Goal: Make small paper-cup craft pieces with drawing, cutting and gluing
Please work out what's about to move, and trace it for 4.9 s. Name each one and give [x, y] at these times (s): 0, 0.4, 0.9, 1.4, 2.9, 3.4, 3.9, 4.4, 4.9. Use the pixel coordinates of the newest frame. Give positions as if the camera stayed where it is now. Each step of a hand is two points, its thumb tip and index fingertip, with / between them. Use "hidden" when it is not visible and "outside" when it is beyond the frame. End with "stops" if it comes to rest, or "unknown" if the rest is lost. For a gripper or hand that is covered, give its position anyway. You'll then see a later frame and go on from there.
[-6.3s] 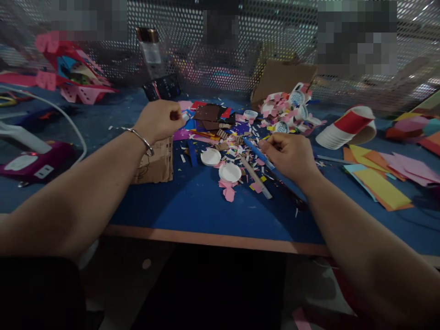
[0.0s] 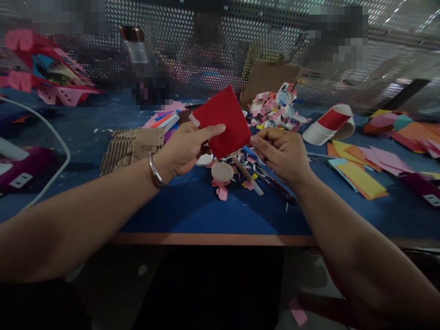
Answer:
red paper sheet: [223, 123] [199, 109] [208, 119] [215, 128] [221, 127] [223, 127] stops
dark red thread snips: [280, 190] [280, 190] hidden hidden [252, 143] [252, 141] [254, 141] stops
left hand: [225, 122]/[221, 122] [209, 110]/[205, 111] [214, 127]/[214, 122] [218, 131]/[217, 133] [223, 132]/[227, 134] [224, 134]/[228, 134] [227, 142]/[232, 139] stops
right hand: [246, 136]/[251, 148] [256, 146]/[262, 153] [264, 182]/[272, 185] unknown

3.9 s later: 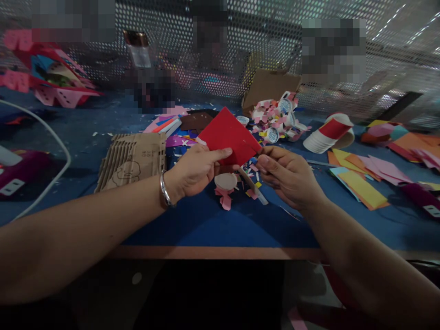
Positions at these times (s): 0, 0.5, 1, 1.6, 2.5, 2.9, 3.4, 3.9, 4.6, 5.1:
red paper sheet: [230, 138] [232, 138] [231, 137] [234, 140] [240, 148] [243, 151] [243, 149] [245, 158] [251, 162] [255, 167]
left hand: [232, 150]/[238, 148] [233, 151]/[239, 149] [233, 152]/[239, 150] [236, 151]/[239, 148] [241, 158]/[246, 163] [245, 162]/[251, 168] [246, 161]/[251, 170] [251, 167]/[261, 177] [254, 162]/[249, 165] [244, 150]/[237, 153]
right hand: [256, 156]/[257, 159] [259, 156]/[260, 160] [258, 156]/[260, 160] [260, 155]/[260, 159] [262, 157]/[260, 159] [263, 156]/[259, 155] [263, 154]/[259, 152] [260, 155]/[257, 151] [264, 157]/[262, 155] [265, 157]/[261, 155]

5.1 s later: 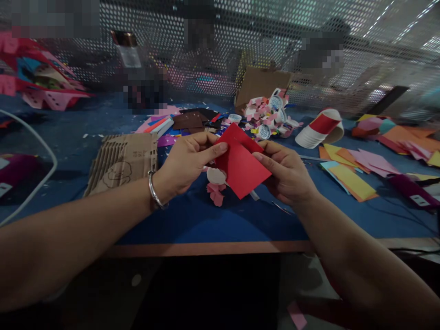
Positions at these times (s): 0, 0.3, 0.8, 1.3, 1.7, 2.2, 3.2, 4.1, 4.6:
red paper sheet: [241, 162] [243, 171] [247, 172] [243, 177] [239, 177] [233, 178] [156, 154] stops
narrow red paper strip: hidden hidden hidden hidden [250, 148] [252, 149] [244, 162] [227, 151] [241, 178]
left hand: [231, 146]/[225, 149] [235, 151]/[228, 154] [237, 154]/[229, 159] [235, 156]/[231, 159] [236, 155]/[230, 157] [235, 156]/[227, 159] [229, 152]/[235, 135] [232, 159]/[224, 150] [251, 185]/[249, 170]
right hand: [249, 153]/[249, 151] [248, 153]/[248, 153] [247, 153]/[249, 155] [245, 155]/[248, 156] [246, 154]/[251, 156] [245, 154]/[250, 156] [232, 170]/[237, 165] [249, 147]/[253, 147] [243, 154]/[253, 143]

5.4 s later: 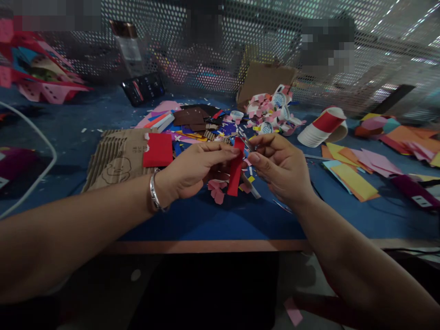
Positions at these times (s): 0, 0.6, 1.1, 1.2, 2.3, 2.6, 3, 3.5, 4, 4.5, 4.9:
narrow red paper strip: [236, 167] [239, 176] [226, 165] [227, 157] [222, 166] [226, 162] [226, 151] [219, 135] [225, 143] [224, 140] [217, 135]
left hand: [250, 153]/[237, 158] [257, 162]/[241, 169] [238, 155]/[235, 160] [236, 153]/[234, 158] [235, 157]/[232, 160] [232, 153]/[228, 151] [225, 146]/[220, 141] [214, 133]/[204, 130] [219, 143]/[209, 138] [219, 139]/[208, 136] [220, 140]/[209, 124]
right hand: [243, 154]/[249, 145] [242, 157]/[250, 149] [248, 152]/[254, 149] [247, 152]/[253, 148] [250, 147]/[255, 149] [245, 151]/[250, 151] [241, 152]/[245, 152] [242, 153]/[246, 153] [245, 149]/[250, 150] [249, 149]/[254, 152] [250, 149]/[254, 152]

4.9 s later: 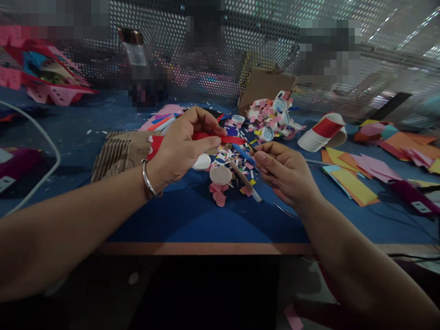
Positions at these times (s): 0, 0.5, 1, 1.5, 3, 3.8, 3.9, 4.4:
narrow red paper strip: [220, 138] [220, 139] [220, 135] [227, 145] [229, 157] [235, 151] [235, 151] [231, 154]
dark red thread snips: [252, 148] [253, 147] [256, 147] [256, 150] [246, 153] [245, 154] [245, 153] [246, 160]
left hand: [223, 143]/[213, 129] [227, 144]/[214, 132] [223, 140]/[211, 129] [228, 151]/[219, 137] [231, 164]/[220, 136] [227, 142]/[218, 135] [225, 141]/[223, 134] [230, 157]/[235, 129]
right hand: [253, 153]/[256, 155] [255, 151]/[258, 156] [256, 150]/[260, 155] [254, 151]/[258, 156] [238, 167]/[247, 154] [233, 167]/[244, 153] [233, 169]/[244, 153] [235, 172]/[243, 159]

